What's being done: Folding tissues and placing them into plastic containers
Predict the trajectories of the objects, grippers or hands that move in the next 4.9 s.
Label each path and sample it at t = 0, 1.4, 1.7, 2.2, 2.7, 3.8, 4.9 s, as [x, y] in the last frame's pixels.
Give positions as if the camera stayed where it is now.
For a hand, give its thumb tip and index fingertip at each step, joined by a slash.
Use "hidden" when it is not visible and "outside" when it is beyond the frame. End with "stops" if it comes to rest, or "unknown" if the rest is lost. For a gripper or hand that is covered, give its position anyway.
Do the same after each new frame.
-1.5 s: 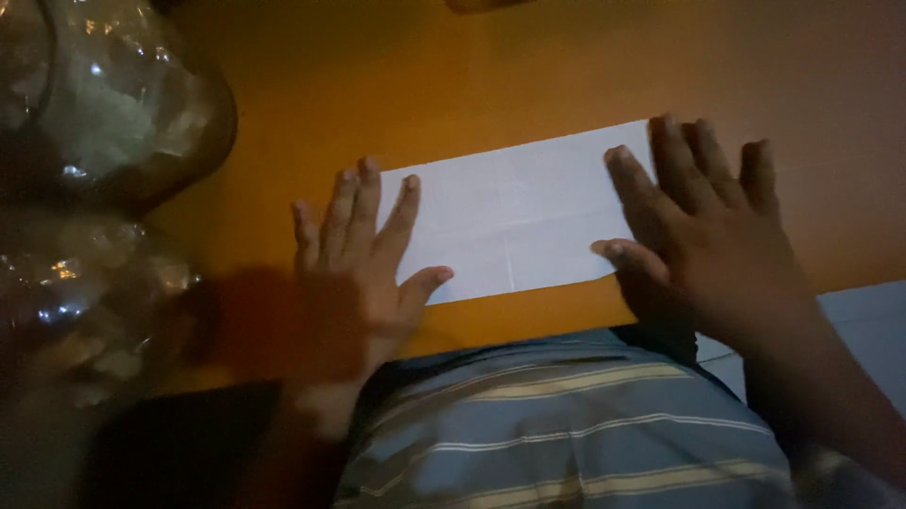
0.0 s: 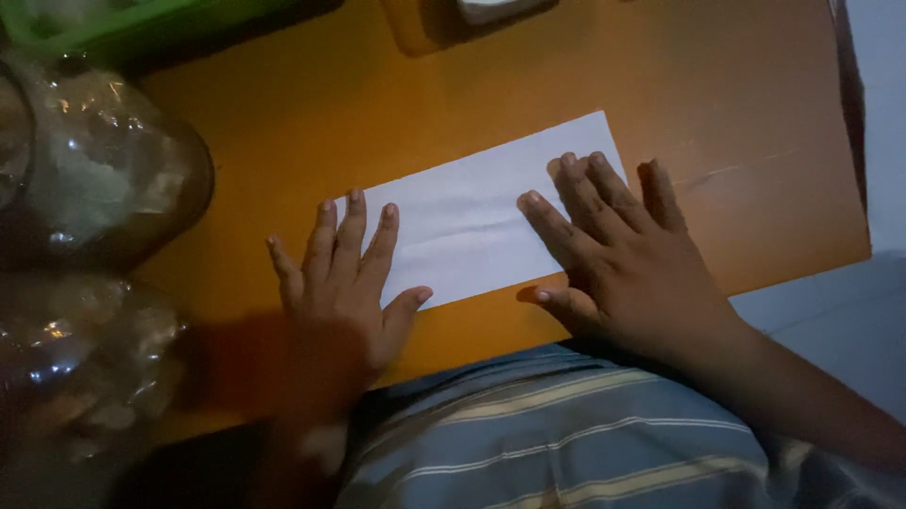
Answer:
white tissue: [478, 223] [501, 265] [499, 262] [493, 246] [480, 221] [473, 215] [447, 189]
left hand: [428, 288]/[391, 211] [390, 307]/[387, 277] [400, 301]/[383, 257] [509, 336]/[478, 249] [451, 289]/[410, 210] [394, 268]/[384, 219] [302, 227]/[344, 196]
right hand: [530, 298]/[527, 198] [641, 249]/[626, 221] [626, 221]/[638, 166] [514, 324]/[491, 237] [556, 258]/[555, 154] [536, 233]/[532, 214] [509, 240]/[478, 184]

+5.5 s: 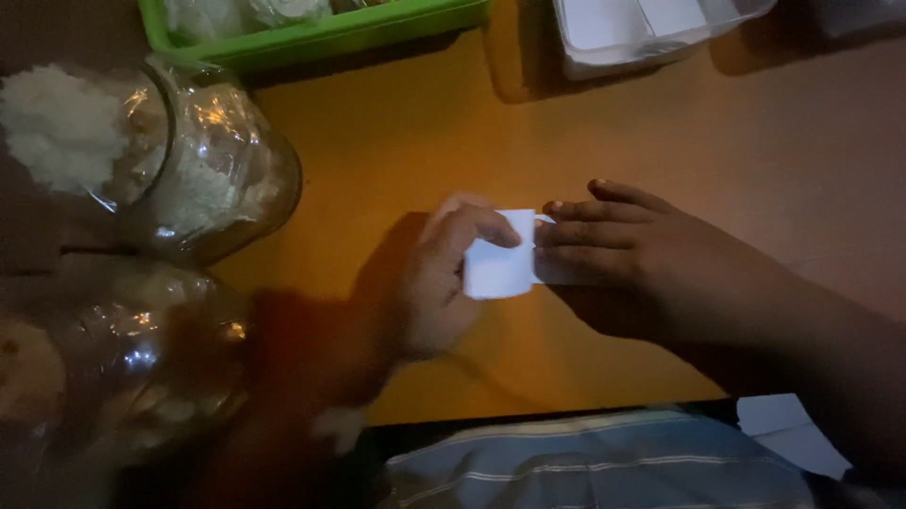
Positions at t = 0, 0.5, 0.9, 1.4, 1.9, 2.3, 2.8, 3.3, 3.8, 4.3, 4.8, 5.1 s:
white tissue: [515, 254] [573, 251] [575, 233] [575, 230] [576, 230] [576, 231] [577, 215] [574, 213] [575, 215] [577, 215] [570, 222] [576, 213]
left hand: [469, 283]/[510, 243] [491, 263]/[491, 238] [503, 265]/[497, 230] [503, 271]/[496, 231] [501, 300]/[509, 216] [506, 282]/[506, 203] [526, 334]/[516, 226] [541, 337]/[526, 223] [559, 326]/[524, 207] [552, 325]/[524, 208] [512, 242]/[502, 213] [516, 231]/[504, 188]
right hand: [574, 303]/[528, 269] [573, 297]/[549, 247] [640, 249]/[644, 132] [542, 353]/[507, 242] [546, 363]/[506, 261] [551, 370]/[510, 283] [547, 326]/[524, 210] [543, 330]/[520, 205] [537, 315]/[527, 201] [593, 271]/[646, 148] [583, 251]/[590, 183] [618, 212]/[625, 190]

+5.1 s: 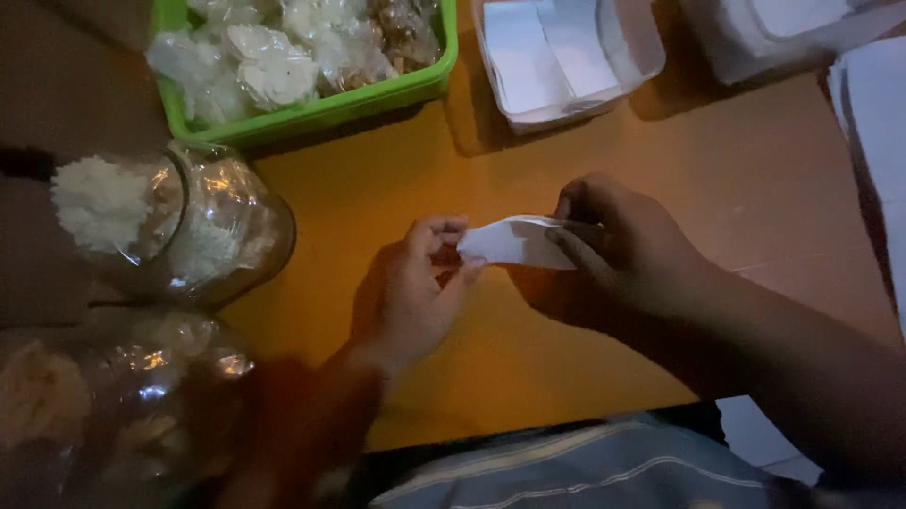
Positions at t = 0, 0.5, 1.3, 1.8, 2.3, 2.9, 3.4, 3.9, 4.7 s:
white tissue: [527, 243] [580, 91] [575, 40] [583, 43] [571, 35] stops
white tissue: [881, 148] [881, 148] [881, 148] [881, 148] [881, 148] [881, 148] outside outside outside
left hand: [476, 263]/[463, 227] [526, 60]/[526, 15] outside outside [641, 27]/[642, 18] [847, 241]/[891, 192] [886, 244]/outside [888, 225]/outside [837, 177]/outside
right hand: [558, 240]/[562, 221] [647, 144]/[695, 85] [602, 131]/[620, 57] [607, 125]/[626, 63] [626, 133]/[636, 75] outside outside outside outside

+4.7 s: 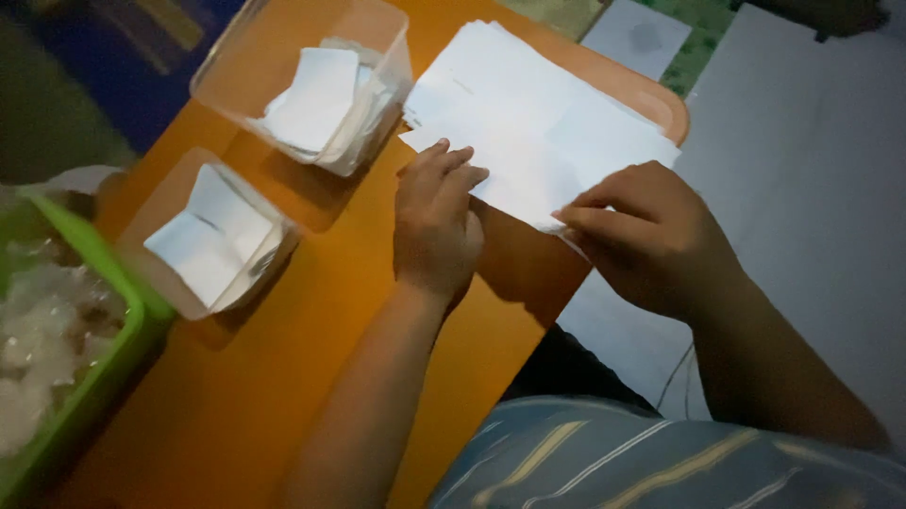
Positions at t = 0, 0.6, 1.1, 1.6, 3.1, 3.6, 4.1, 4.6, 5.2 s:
white tissue: [527, 148] [399, 368] [339, 420] [277, 406] [333, 393] [341, 392] [333, 397] [309, 382] [300, 382]
left hand: [448, 209]/[482, 175] [276, 445]/[274, 441] [223, 485]/[224, 472] outside [336, 463]/[269, 404] outside/[208, 438] outside/[284, 501] outside/[242, 479] [241, 481]/[224, 461]
right hand: [567, 231]/[562, 213] [449, 284]/[434, 271] [344, 337]/[332, 329] [344, 353]/[325, 340] [350, 434]/[292, 367] [372, 310]/[356, 315] [405, 358]/[408, 370] [368, 335]/[376, 332] [332, 373]/[308, 308]

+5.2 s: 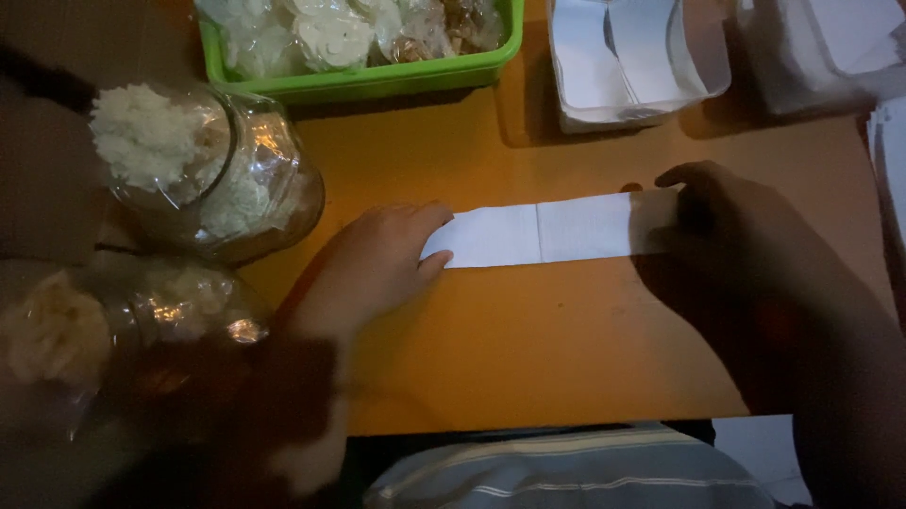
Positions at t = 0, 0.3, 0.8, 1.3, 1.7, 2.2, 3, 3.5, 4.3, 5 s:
white tissue: [539, 232] [539, 235] [540, 232] [536, 234] [540, 229] [536, 232] [535, 230] [519, 234] [553, 239] [558, 237]
left hand: [442, 259]/[439, 232] [490, 282]/[481, 205] [560, 348]/[537, 242] [556, 350]/[535, 242] [569, 365]/[551, 247] [506, 338]/[426, 249] [435, 248]/[426, 233] [436, 224]/[441, 193] [506, 249]/[523, 202] [494, 267]/[490, 247]
right hand: [635, 258]/[657, 187] [647, 239]/[661, 182] [559, 341]/[556, 248] [596, 337]/[681, 238] [560, 349]/[565, 243] [559, 346]/[564, 243] [652, 230]/[623, 201] [573, 268]/[558, 242] [555, 301]/[535, 270] [622, 249]/[634, 179]

